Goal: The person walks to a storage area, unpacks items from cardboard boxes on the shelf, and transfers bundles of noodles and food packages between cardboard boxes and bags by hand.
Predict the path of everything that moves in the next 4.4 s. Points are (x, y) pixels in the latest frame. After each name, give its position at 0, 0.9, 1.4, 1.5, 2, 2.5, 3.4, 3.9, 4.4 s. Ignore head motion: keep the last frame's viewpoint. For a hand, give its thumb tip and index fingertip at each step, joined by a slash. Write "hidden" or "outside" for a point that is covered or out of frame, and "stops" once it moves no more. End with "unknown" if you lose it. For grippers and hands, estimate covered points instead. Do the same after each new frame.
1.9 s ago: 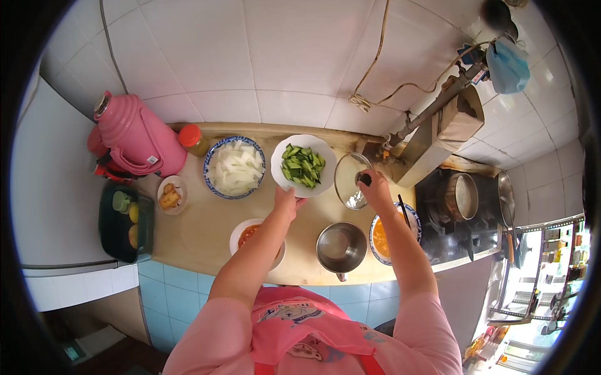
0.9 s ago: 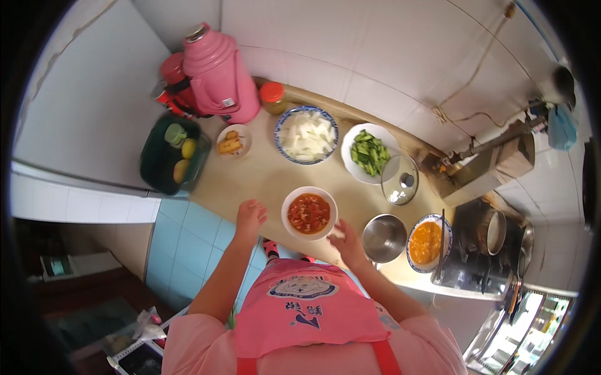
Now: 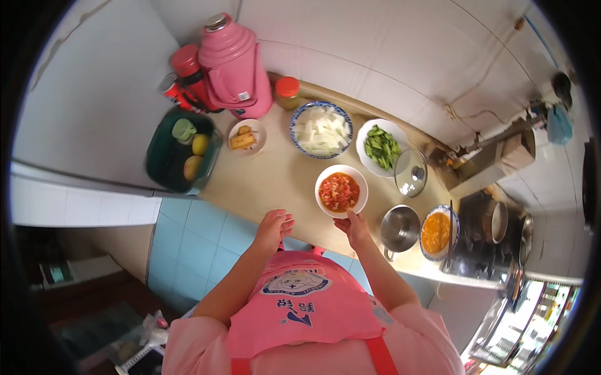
white bowl of chopped tomatoes: (341, 191) (328, 201) (328, 201) hidden hidden hidden hidden hidden hidden
left hand: (282, 216)/(284, 212) (143, 303)/(144, 296) (111, 315)/(112, 310) (103, 311)/(103, 305) (87, 304)/(87, 300) (62, 277)/(62, 274) (40, 224)/(40, 222) (35, 193)/(36, 191) (36, 180)/(36, 179)
right hand: (347, 211)/(345, 206) (167, 263)/(168, 258) (101, 268)/(105, 265) (93, 260)/(96, 258) (69, 261)/(72, 263) (58, 256)/(62, 256) (40, 201)/(42, 201) (38, 168)/(39, 169) (39, 156)/(40, 156)

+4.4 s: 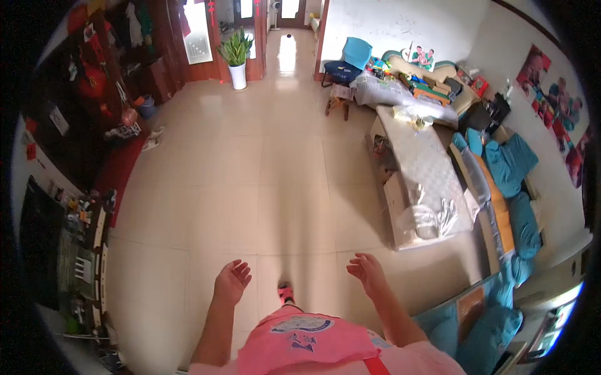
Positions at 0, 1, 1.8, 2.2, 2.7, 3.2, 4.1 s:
left hand: (232, 260)/(239, 258) (270, 55)/(273, 55) (283, 25)/(285, 25) (291, 14)/(293, 14) (296, 5)/(297, 6) (284, 1)/(285, 2) (284, 5)/(285, 5)
right hand: (363, 258)/(357, 255) (320, 46)/(318, 50) (311, 19)/(310, 21) (316, 12)/(316, 14) (307, 4)/(306, 4) (301, 1)/(301, 2) (298, 2)/(298, 2)

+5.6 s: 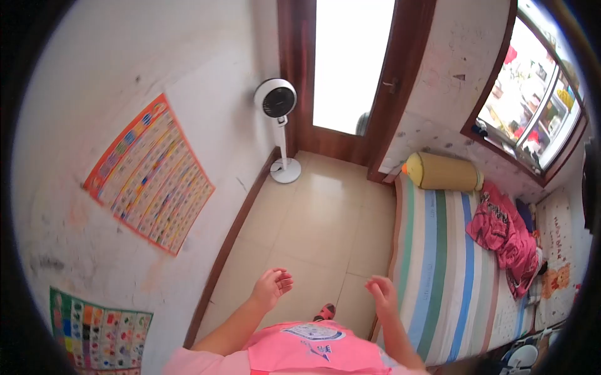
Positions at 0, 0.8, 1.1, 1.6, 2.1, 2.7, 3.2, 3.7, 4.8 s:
wooden door with frosted glass panel: (348, 66) (348, 66) (348, 66) (351, 52) (349, 55) (350, 51) (347, 45) (346, 40) (343, 45)
left hand: (278, 272)/(283, 270) (359, 87)/(359, 89) (377, 78)/(375, 79) (392, 79)/(389, 77) (394, 86)/(392, 86) (395, 76)/(393, 78) (391, 71)/(390, 73) (384, 63)/(383, 66) (374, 61)/(373, 63)
right hand: (373, 285)/(372, 279) (386, 88)/(384, 88) (388, 72)/(387, 71) (390, 66)/(389, 65) (390, 68)/(390, 68) (386, 65)/(386, 64) (380, 56)/(382, 56) (380, 59)/(382, 60) (391, 57)/(391, 57)

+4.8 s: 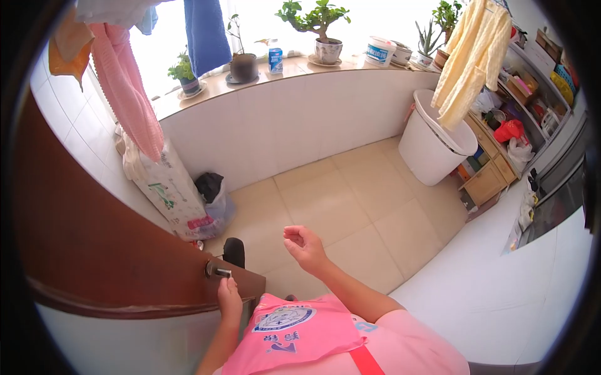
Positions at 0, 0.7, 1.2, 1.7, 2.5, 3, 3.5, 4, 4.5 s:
wooden door with frosted glass panel: (117, 323) (158, 340) (160, 314) outside outside (422, 325) hidden hidden hidden
left hand: (231, 279)/(234, 285) (220, 267)/(219, 270) (244, 265)/(238, 273) (337, 293)/(325, 315) (441, 318)/(447, 340) (396, 221)/(381, 231) (398, 131)/(387, 119) (465, 130)/(463, 120) (483, 128)/(481, 122)
right hand: (287, 242)/(287, 230) (242, 188)/(235, 182) (251, 192)/(242, 191) (289, 227)/(277, 226) (349, 253)/(336, 254) (366, 165)/(356, 162) (418, 118)/(415, 115) (480, 139)/(480, 138) (497, 141)/(497, 140)

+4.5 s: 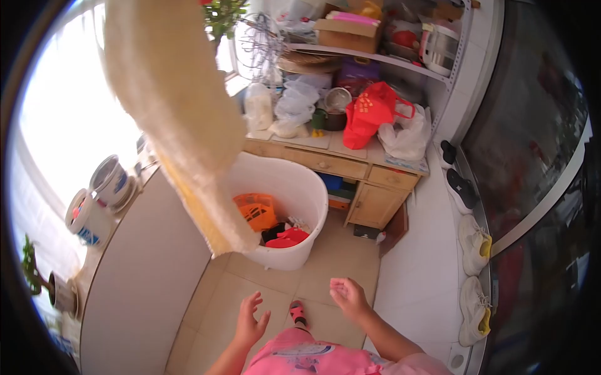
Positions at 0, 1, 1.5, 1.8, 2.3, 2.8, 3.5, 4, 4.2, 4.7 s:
pink-wrapped noodle bundle: (357, 15) (357, 15) (357, 15) (357, 15) (359, 16) (356, 16) (357, 15) (354, 5) (376, 14) (324, 121)
left hand: (269, 313)/(258, 294) (324, 174)/(314, 164) (333, 130)/(326, 120) (339, 99)/(332, 89) (346, 91)/(340, 80) (337, 94)/(331, 84) (326, 105)/(318, 99) (332, 99)/(326, 92) (330, 99)/(323, 94) (324, 121)/(323, 124)
right hand: (332, 293)/(334, 282) (369, 151)/(370, 148) (393, 70)/(394, 63) (390, 21)/(392, 14) (360, 14)/(361, 7) (356, 21)/(355, 13) (357, 20)/(357, 18) (359, 9)/(360, 2) (356, 11)/(357, 3) (336, 96)/(334, 90)

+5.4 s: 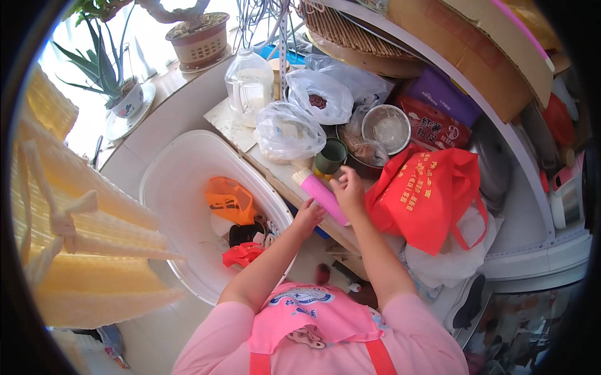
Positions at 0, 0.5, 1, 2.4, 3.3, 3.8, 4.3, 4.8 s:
pink-wrapped noodle bundle: (521, 28) (521, 28) (521, 28) hidden outside (504, 4) outside outside
green cup with yellow feet: (330, 157) (336, 154) (223, 144) (207, 97) stops
left hand: (319, 205)/(313, 197) (312, 206)/(307, 200) (241, 194)/(242, 189) (201, 173)/(202, 168) (284, 166)/(290, 151) (331, 166)/(336, 150) (352, 169)/(357, 154) (338, 174)/(342, 156)
right hand: (331, 183)/(339, 169) (344, 167)/(347, 164) (233, 152)/(233, 146) (203, 96)/(206, 91) (510, 7)/(517, 3) (507, 16)/(506, 12) (504, 9)/(507, 8) (506, 13)/(508, 7)

